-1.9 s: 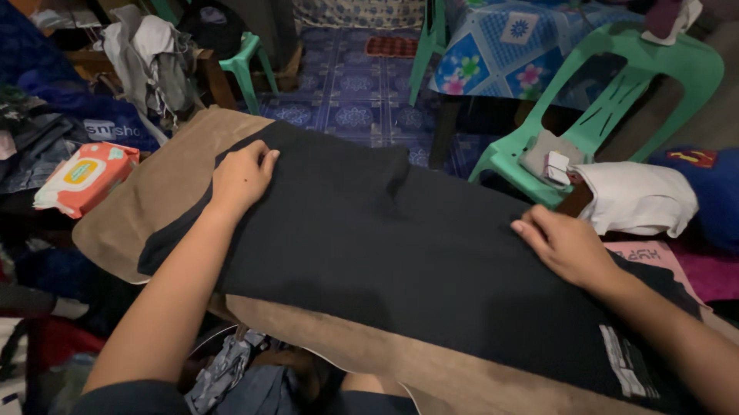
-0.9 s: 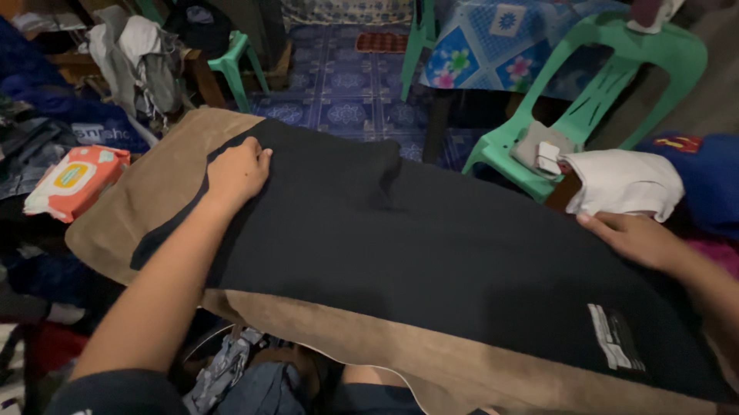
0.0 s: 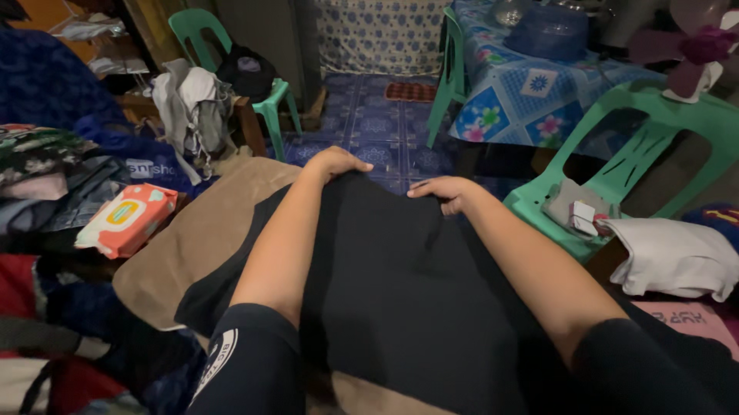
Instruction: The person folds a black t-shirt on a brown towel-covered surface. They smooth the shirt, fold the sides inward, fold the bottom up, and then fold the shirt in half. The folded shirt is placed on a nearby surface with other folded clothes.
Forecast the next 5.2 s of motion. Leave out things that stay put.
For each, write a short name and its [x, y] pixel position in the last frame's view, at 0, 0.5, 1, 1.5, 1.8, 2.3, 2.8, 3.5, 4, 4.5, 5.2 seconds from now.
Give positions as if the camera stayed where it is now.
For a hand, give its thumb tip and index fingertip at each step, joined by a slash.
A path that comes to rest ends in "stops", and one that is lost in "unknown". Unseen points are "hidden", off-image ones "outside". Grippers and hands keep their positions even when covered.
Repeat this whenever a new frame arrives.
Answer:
black t-shirt: [404, 294] [418, 301] [432, 301] [440, 337] [457, 347] [462, 346] [465, 353] [481, 362] [479, 350] [470, 363] [454, 342]
left hand: [367, 168]/[354, 167] [367, 138]/[368, 118] [310, 264]/[312, 198] [206, 341]/[220, 324] [192, 354]/[207, 338] [190, 355]/[202, 345] [243, 381]/[252, 325] [267, 375]/[334, 328] [205, 348]/[265, 293] [178, 346]/[220, 302] [322, 196]/[315, 186]
right hand: [411, 194]/[407, 193] [420, 177]/[428, 161] [426, 180]/[428, 160] [543, 393]/[518, 387] [560, 398]/[534, 397] [562, 412]/[544, 413] outside outside outside outside [615, 275]/[593, 278]

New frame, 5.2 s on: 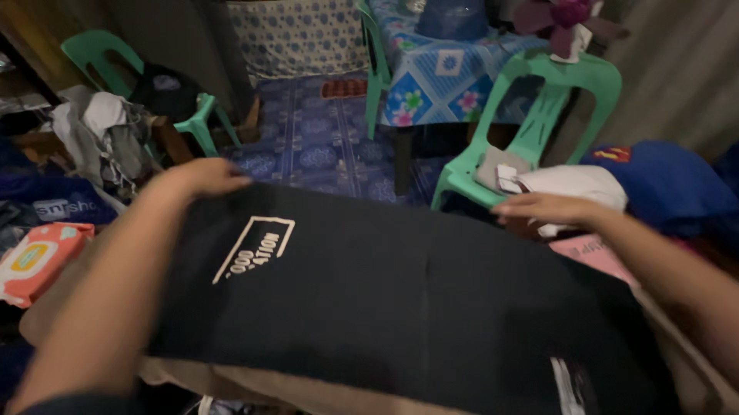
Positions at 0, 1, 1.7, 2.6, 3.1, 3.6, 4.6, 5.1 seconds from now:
black t-shirt: [387, 294] [402, 281] [405, 273] [388, 306] [381, 295] [351, 284] [313, 280] [310, 271]
left hand: [250, 185]/[245, 178] [271, 154]/[261, 161] [273, 131]/[275, 128] [155, 283]/[171, 245] [166, 200]/[167, 214] [205, 191]/[194, 198] [198, 192]/[194, 190] [108, 174]/[108, 171]
right hand: [504, 210]/[494, 217] [537, 203]/[548, 210] [565, 188]/[567, 188] [632, 347]/[617, 326] [576, 320]/[574, 315] [313, 222]/[308, 208] [263, 193]/[274, 177] [250, 166]/[256, 161]

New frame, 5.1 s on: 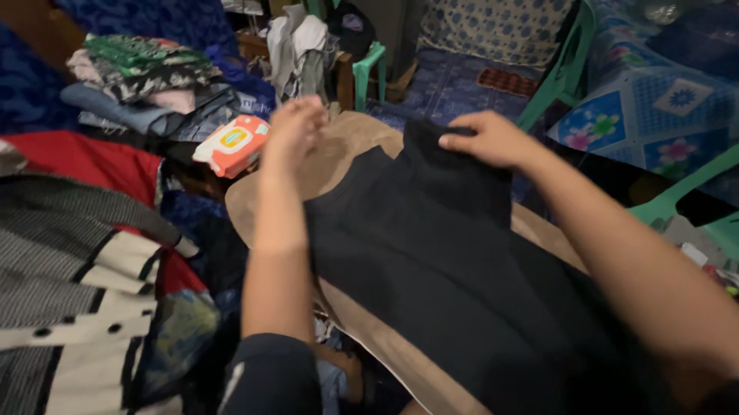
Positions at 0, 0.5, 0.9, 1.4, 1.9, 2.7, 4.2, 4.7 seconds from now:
black t-shirt: [456, 271] [490, 297] [543, 367] [543, 337] [532, 334] [520, 319] [542, 349] [523, 338]
left hand: [318, 102]/[318, 99] [358, 216]/[377, 157] [317, 260]/[376, 239] [311, 251]/[360, 240] [405, 188]/[387, 190] [362, 170]/[384, 169] [523, 345]/[544, 276] [554, 287]/[556, 255]
right hand: [448, 143]/[449, 139] [437, 167]/[424, 163] [400, 332]/[377, 308] [383, 301]/[374, 304] [587, 315]/[564, 289] [603, 320]/[581, 303] outside/[624, 326] [619, 285]/[616, 279]

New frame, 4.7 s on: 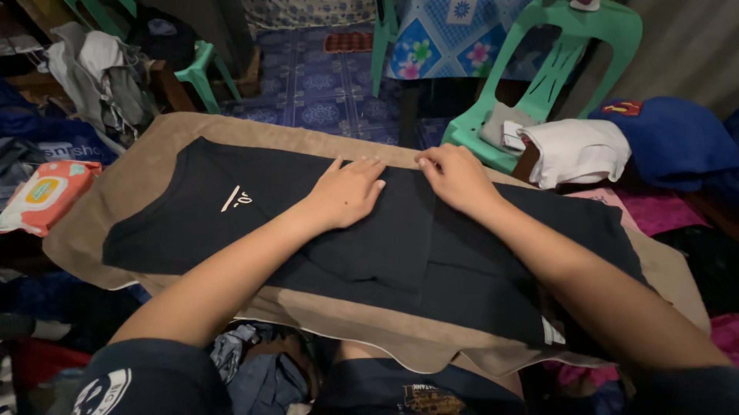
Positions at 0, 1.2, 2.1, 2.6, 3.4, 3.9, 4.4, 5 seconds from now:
black t-shirt: [381, 236] [364, 229] [363, 224] [360, 236] [377, 230] stops
left hand: [383, 186]/[382, 163] [200, 136]/[205, 131] [208, 142]/[215, 139] [277, 140]/[271, 123] [328, 167]/[310, 127] [455, 246]/[437, 195] [397, 237]/[367, 186] [561, 350]/[585, 259]
right hand: [421, 163]/[421, 161] [349, 189]/[342, 166] [335, 203]/[331, 173] [325, 204]/[329, 165] [560, 212]/[583, 186] [491, 236]/[497, 198] [554, 243]/[566, 204] [606, 244]/[605, 214]

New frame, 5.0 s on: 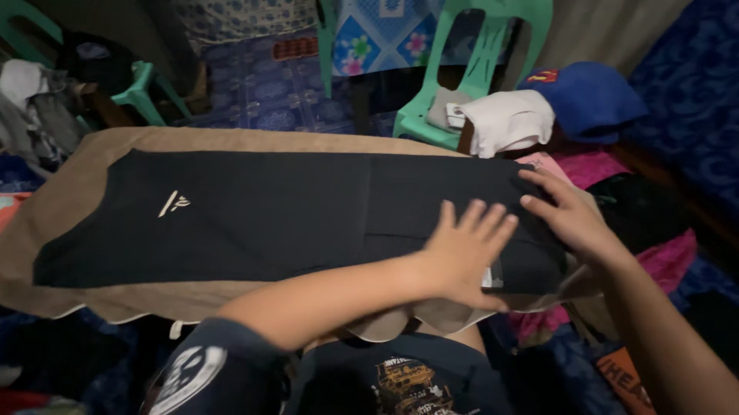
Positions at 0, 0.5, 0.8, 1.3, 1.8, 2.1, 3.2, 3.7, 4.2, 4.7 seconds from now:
black t-shirt: [323, 219] [319, 205] [315, 201] [327, 210] [264, 208] [266, 215] [260, 225] [250, 221] [243, 226] [240, 224]
left hand: [495, 301]/[506, 217] [558, 236]/[547, 218] [564, 199]/[557, 175] [570, 154]/[515, 133] [296, 80]/[340, 67] [212, 161]/[242, 160] [235, 198]/[248, 166] [302, 176]/[269, 142] [294, 189]/[260, 159] [295, 193]/[265, 161]
right hand: [527, 202]/[525, 176] [602, 178]/[574, 173] [577, 166]/[535, 163] [574, 161]/[521, 137] [350, 61]/[333, 84] [229, 158]/[265, 142] [211, 159]/[227, 149] [332, 161]/[345, 135] [336, 231]/[317, 185] [386, 332]/[342, 293]

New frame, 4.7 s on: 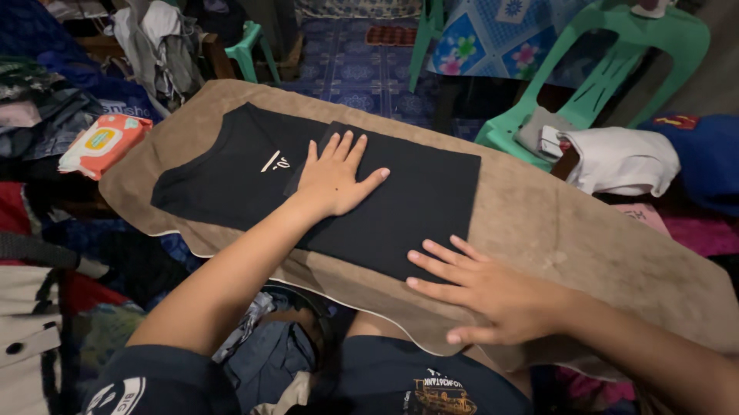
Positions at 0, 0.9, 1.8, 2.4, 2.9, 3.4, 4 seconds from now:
black t-shirt: [329, 190] [333, 187] [488, 177] [396, 181] [386, 182] [383, 189] [382, 193]
left hand: [384, 173]/[360, 135] [389, 175]/[364, 138] [509, 146]/[456, 133] [320, 115]/[354, 133] [341, 143]/[359, 152] [336, 151]/[342, 130] [385, 143]/[380, 115]
right hand: [451, 338]/[414, 285] [448, 172]/[434, 171] [610, 105]/[600, 100] [336, 137]/[352, 103] [398, 144]/[429, 110] [380, 182]/[416, 134] [400, 148]/[423, 122]

